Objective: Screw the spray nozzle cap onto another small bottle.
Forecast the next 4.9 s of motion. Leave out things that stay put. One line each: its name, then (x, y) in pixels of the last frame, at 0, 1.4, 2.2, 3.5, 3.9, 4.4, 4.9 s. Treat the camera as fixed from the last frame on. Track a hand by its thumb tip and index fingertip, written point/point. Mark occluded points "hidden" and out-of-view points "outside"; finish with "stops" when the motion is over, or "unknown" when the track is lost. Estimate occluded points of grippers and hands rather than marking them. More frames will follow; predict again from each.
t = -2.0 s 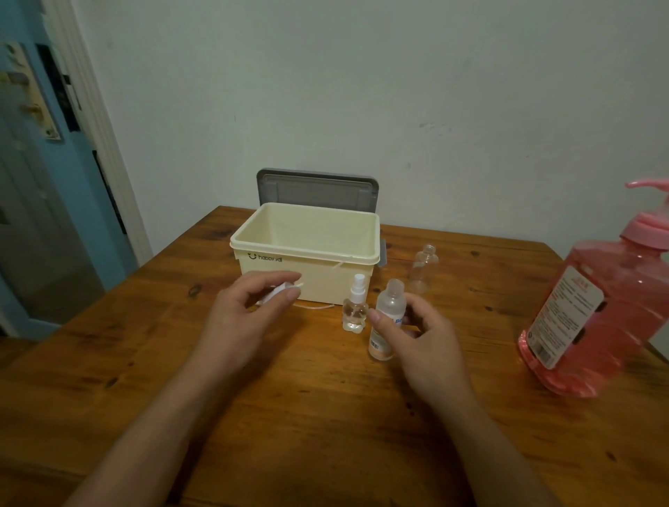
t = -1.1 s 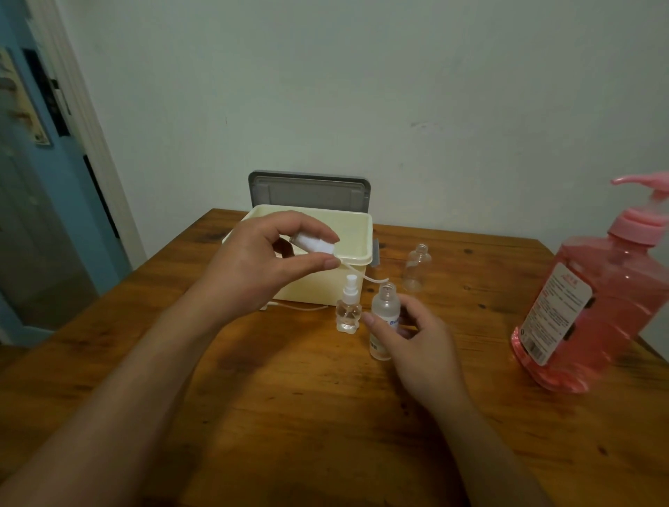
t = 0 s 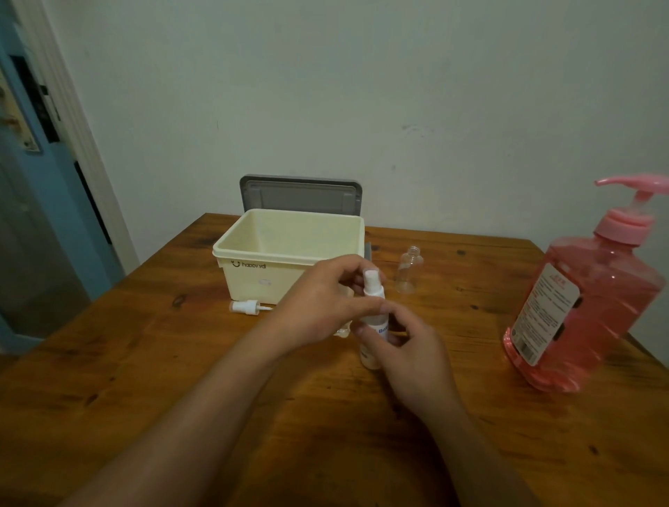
white spray nozzle cap: (373, 284) (374, 287) (372, 285) (303, 258) (313, 263) stops
small frosted bottle with label: (373, 337) (368, 340) (368, 341) (304, 304) (312, 306) stops
left hand: (390, 303)/(385, 283) (394, 301)/(397, 268) (387, 302)/(382, 261) (311, 264)/(303, 241) (320, 271)/(313, 250) (322, 273)/(313, 247) (375, 246)/(372, 217)
right hand: (356, 326)/(363, 300) (355, 327)/(358, 300) (354, 327)/(356, 299) (386, 307)/(383, 285) (388, 307)/(384, 287) (388, 308)/(384, 288) (421, 291)/(416, 272)

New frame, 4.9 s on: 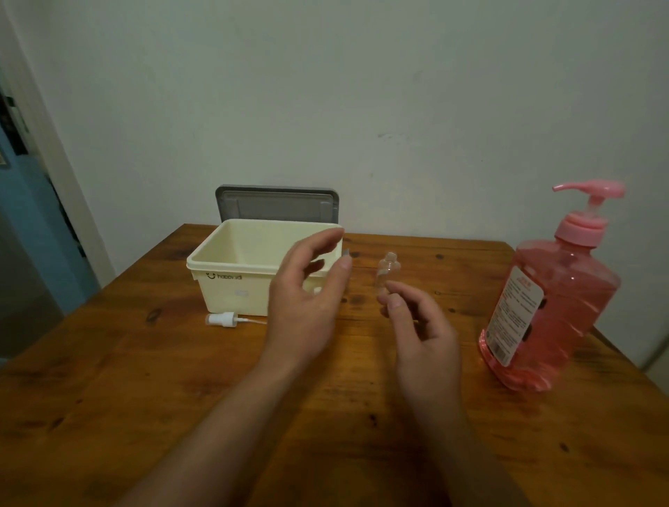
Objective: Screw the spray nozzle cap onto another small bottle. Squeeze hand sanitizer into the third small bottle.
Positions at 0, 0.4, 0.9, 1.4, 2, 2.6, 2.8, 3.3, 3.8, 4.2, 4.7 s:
small clear uncapped bottle: (387, 275) (387, 275) (389, 275) (396, 273) (474, 260) (502, 253) (518, 231) (532, 219) stops
left hand: (346, 254)/(342, 226) (406, 276)/(385, 246) (412, 282)/(371, 256) (411, 278)/(390, 260) (488, 271)/(469, 243) (518, 263)/(494, 230) (534, 245)/(510, 210) (543, 233)/(511, 207) (537, 235)/(514, 211) stops
right hand: (392, 297)/(388, 279) (443, 294)/(440, 277) (470, 294)/(467, 276) (482, 282)/(481, 262) (634, 204)/(611, 198) (627, 154)/(550, 204) (613, 159)/(549, 206) (599, 166)/(547, 208) (598, 170)/(553, 215) (592, 177)/(553, 214) (598, 171)/(550, 222)

